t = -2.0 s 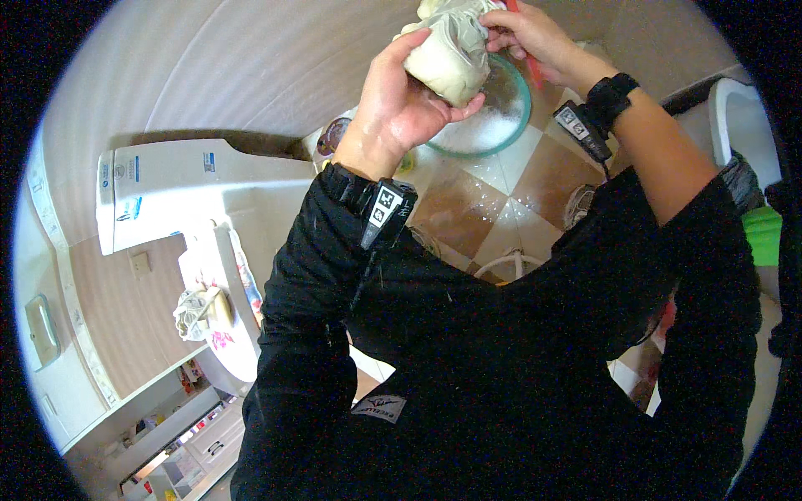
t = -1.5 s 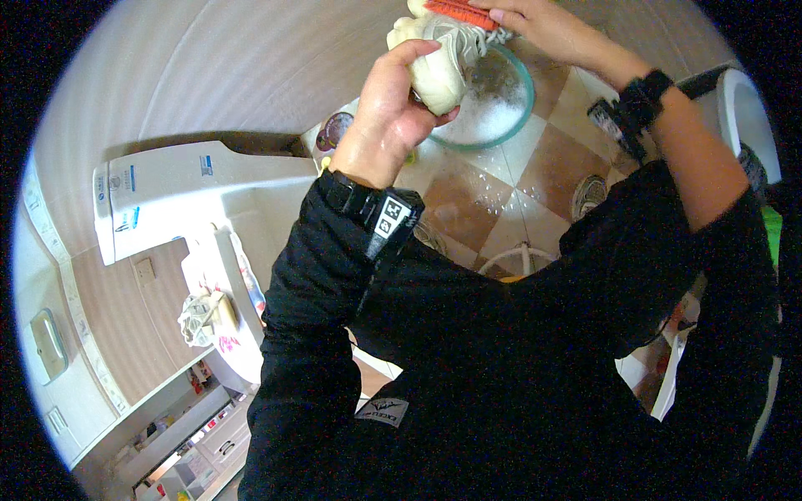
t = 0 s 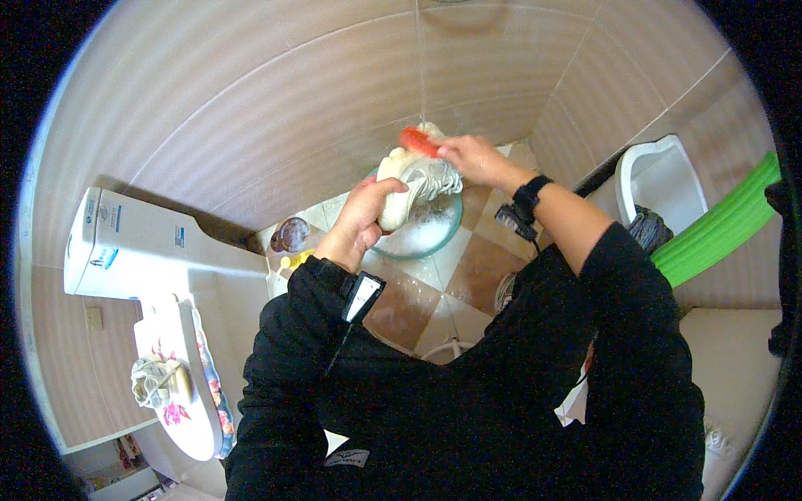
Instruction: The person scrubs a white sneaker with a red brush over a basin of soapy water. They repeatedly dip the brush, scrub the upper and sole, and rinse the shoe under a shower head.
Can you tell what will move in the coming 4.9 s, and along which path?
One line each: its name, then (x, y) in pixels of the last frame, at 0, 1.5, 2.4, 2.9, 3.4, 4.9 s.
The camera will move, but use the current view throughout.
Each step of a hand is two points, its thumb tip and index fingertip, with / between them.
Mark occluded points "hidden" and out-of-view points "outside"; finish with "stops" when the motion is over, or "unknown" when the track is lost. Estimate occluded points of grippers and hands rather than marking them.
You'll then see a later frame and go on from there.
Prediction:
white sneaker: (414, 179) (386, 165) (414, 144) (405, 151) (408, 153) (409, 143)
red scrub brush: (424, 144) (411, 145) (436, 135) (409, 142) (427, 136) (450, 122)
left hand: (401, 186)/(402, 173) (379, 171)/(382, 167) (406, 153)/(402, 135) (395, 149)/(397, 147) (387, 143)/(401, 142) (382, 139)/(403, 137)
right hand: (435, 156)/(425, 147) (426, 157)/(416, 147) (450, 145)/(443, 133) (440, 148)/(433, 134) (438, 149)/(427, 133) (443, 135)/(449, 131)

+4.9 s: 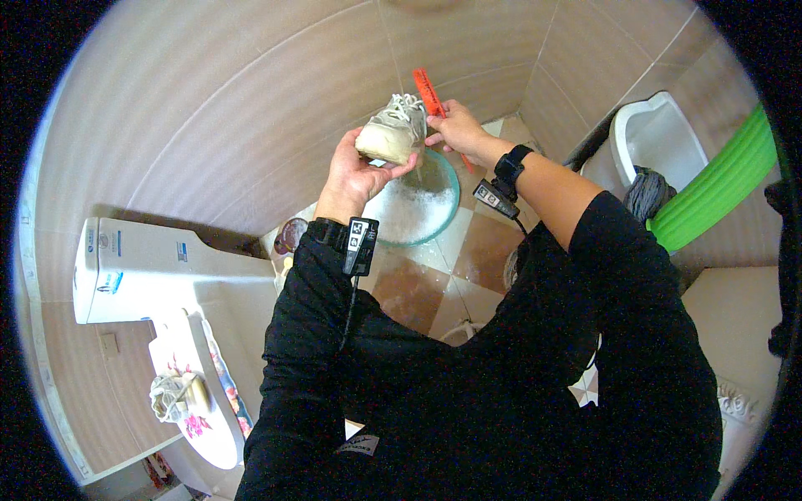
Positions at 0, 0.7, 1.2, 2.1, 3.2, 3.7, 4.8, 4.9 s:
white sneaker: (393, 129) (411, 129) (437, 125) (422, 133) (388, 130) (378, 130) stops
red scrub brush: (432, 103) (452, 91) (473, 87) (457, 90) (440, 93) (445, 97) (414, 113) (390, 117)
left hand: (365, 129)/(387, 124) (368, 112)/(391, 116) (398, 120)/(383, 113) (408, 135)/(366, 116) (382, 130)/(335, 112) (372, 134)/(319, 110) (388, 129)/(330, 105) (387, 130)/(329, 108)
right hand: (426, 117)/(433, 112) (435, 105)/(438, 110) (455, 100)/(458, 105) (439, 103)/(447, 111) (438, 110)/(437, 113) (449, 114)/(452, 119) (416, 121)/(408, 115) (410, 124)/(401, 119)

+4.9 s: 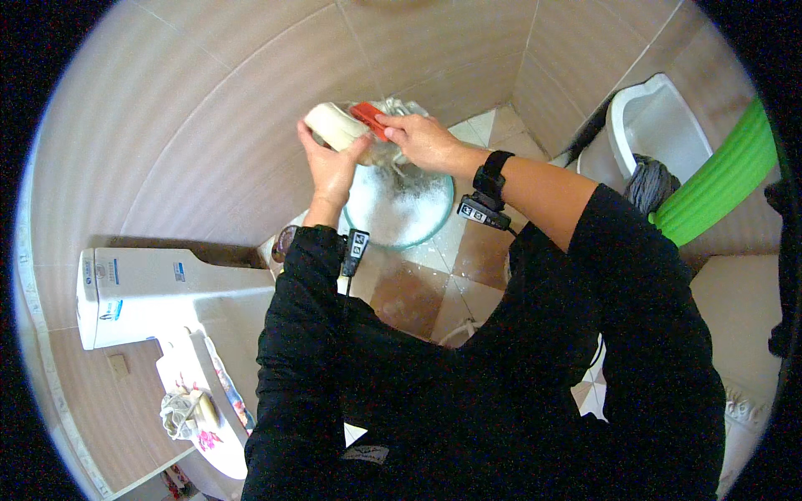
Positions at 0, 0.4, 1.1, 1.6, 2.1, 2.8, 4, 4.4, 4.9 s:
white sneaker: (357, 132) (353, 129) (363, 126) (370, 138) (388, 142) (364, 141) (379, 160) (392, 150) (391, 161)
red scrub brush: (372, 120) (380, 115) (422, 91) (414, 103) (437, 107) (422, 111) (406, 97) (405, 89) (389, 113)
left hand: (369, 136)/(308, 117) (367, 135)/(306, 115) (374, 148)/(311, 112) (384, 180)/(343, 134) (391, 187)/(364, 138) (350, 145)/(344, 141) (355, 163)/(398, 152) (363, 154)/(409, 145) (365, 156)/(409, 153)
right hand: (394, 127)/(384, 122) (398, 123)/(391, 115) (406, 95)/(411, 111) (392, 102)/(394, 112) (407, 98)/(409, 116) (391, 111)/(395, 116) (415, 125)/(426, 116) (422, 127)/(426, 119) (401, 136)/(411, 139)

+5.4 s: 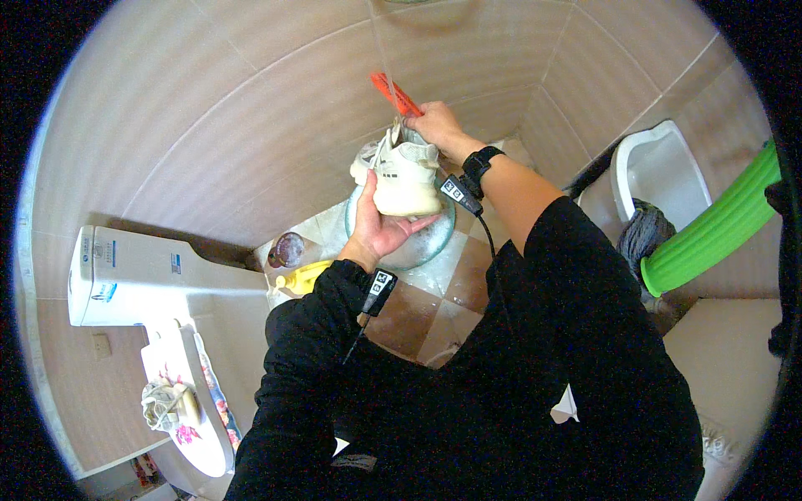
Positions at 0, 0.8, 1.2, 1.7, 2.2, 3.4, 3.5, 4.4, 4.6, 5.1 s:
white sneaker: (399, 170) (398, 170) (404, 172) (396, 173) (389, 168) (395, 161) (398, 163) (390, 162) (404, 166) (375, 163)
red scrub brush: (396, 95) (438, 143) hidden hidden hidden hidden hidden hidden hidden (415, 137)
left hand: (370, 171)/(412, 170) (377, 166)/(417, 161) (386, 169)/(422, 166) (385, 168)/(423, 167) (374, 164)/(412, 162) (385, 160)/(418, 158) (388, 161)/(421, 160) (384, 160)/(416, 157) (399, 164)/(427, 165) (369, 165)/(399, 157)
right hand: (403, 122)/(410, 120) (475, 147)/(459, 136) (427, 154)/(433, 151) (409, 163)/(408, 163) (417, 151)/(418, 155) (429, 150)/(430, 154) (427, 149)/(428, 153) (415, 146)/(413, 153) (418, 146)/(417, 149) (409, 142)/(409, 151)

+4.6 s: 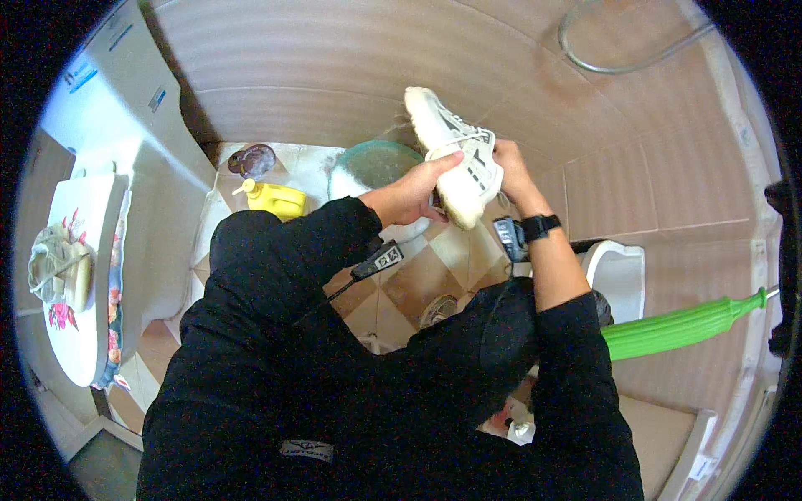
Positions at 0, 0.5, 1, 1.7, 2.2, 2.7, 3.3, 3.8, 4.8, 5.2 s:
white sneaker: (455, 155) (437, 136) (433, 145) (408, 102) (426, 121) (426, 111) (430, 109) (426, 119) (418, 109) (424, 123)
red scrub brush: hidden (478, 140) (471, 134) (460, 126) (470, 127) (480, 127) (485, 124) (490, 127) (499, 132) (525, 130)
left hand: (458, 151)/(469, 167) (436, 134)/(455, 146) (443, 157)/(451, 164) (424, 142)/(429, 129) (445, 168)/(448, 159) (453, 155)/(455, 145) (457, 162)/(461, 154) (451, 168)/(453, 159) (390, 157)/(384, 116) (384, 162)/(390, 119)
right hand: (474, 148)/(466, 149) (473, 140)/(462, 147) (466, 135)/(459, 140) (471, 137)/(460, 131) (464, 126)/(458, 123) (480, 129)/(472, 128) (479, 123)/(471, 121) (472, 134)/(461, 129) (510, 150)/(515, 173) (508, 143)/(507, 162)

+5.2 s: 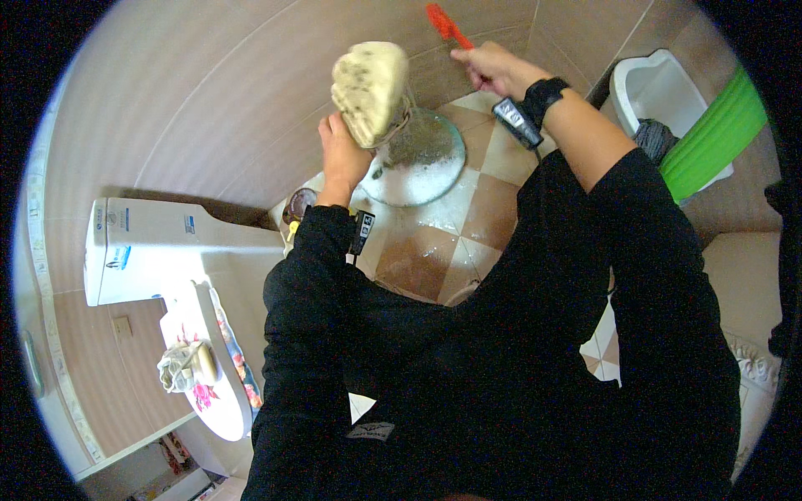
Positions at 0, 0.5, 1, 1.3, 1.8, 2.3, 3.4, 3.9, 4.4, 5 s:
white sneaker: (371, 91) (349, 111) (374, 122) (369, 128) (378, 122) (380, 120) stops
red scrub brush: (449, 28) (446, 59) (429, 24) (427, 26) (429, 37) (434, 76) (435, 45) (428, 68) (436, 35) (426, 60)
left hand: (370, 142)/(344, 111) (410, 119)/(400, 107) (350, 141)/(365, 129) (325, 133)/(378, 124) (334, 132)/(383, 116) (339, 127)/(386, 112) stops
right hand: (447, 49)/(462, 64) (418, 74)/(415, 91) (418, 74)/(424, 77) (408, 74)/(415, 78) (436, 55)/(450, 63) (461, 77)/(442, 63) (470, 29)/(445, 28) (447, 56)/(427, 62) (477, 15)/(446, 15) (450, 48)/(426, 51)

